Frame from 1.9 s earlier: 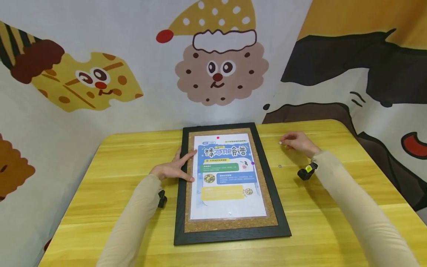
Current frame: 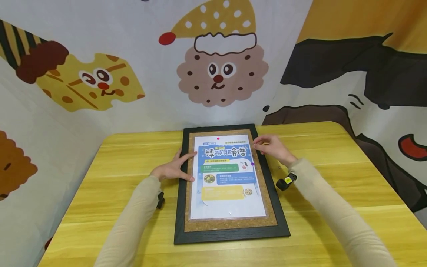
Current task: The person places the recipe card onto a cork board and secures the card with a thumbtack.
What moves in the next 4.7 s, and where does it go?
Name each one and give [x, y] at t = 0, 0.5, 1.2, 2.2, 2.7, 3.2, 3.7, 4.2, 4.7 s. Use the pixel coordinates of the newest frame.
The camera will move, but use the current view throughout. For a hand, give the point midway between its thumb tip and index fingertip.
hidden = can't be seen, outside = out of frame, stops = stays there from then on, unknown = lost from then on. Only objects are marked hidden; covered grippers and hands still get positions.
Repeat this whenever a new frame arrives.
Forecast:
pale pink thumbtack: [254, 145] [248, 150] [233, 157] [211, 163] [203, 168] [197, 167] [195, 169] stops
right hand: [255, 145] [247, 151] [233, 157] [212, 165] [202, 169] [197, 169] stops

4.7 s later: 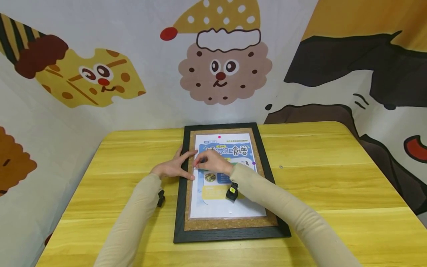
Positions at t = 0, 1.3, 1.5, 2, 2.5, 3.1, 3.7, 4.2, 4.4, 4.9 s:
right hand: [195, 167] [196, 170] [196, 170] [206, 171] [214, 175] [233, 175] [252, 169] [268, 162] [276, 159] [284, 163]

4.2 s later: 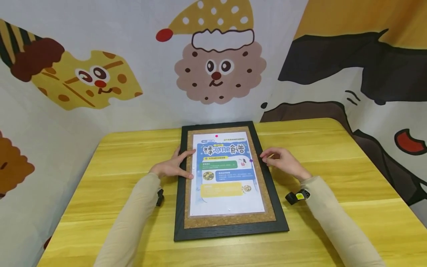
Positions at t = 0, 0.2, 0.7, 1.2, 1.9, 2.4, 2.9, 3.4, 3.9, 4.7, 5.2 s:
teal thumbtack: [277, 163] [277, 163] [277, 163] [277, 163] [275, 161] [270, 164] [262, 159] [254, 162] [246, 163] [240, 169] [237, 174]
right hand: [264, 159] [273, 156] [280, 160] [279, 162] [278, 161] [273, 161] [264, 160] [258, 162] [251, 166] [244, 170] [238, 176]

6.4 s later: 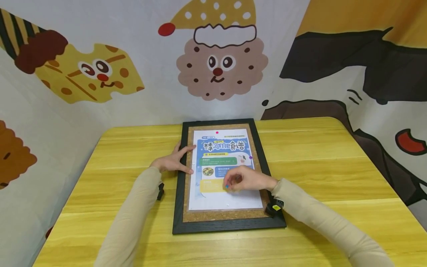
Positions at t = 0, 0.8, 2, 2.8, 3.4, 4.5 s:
teal thumbtack: [228, 186] [227, 197] [227, 204] stops
right hand: [228, 189] [228, 200] [226, 207] [227, 206] [227, 206] [228, 202]

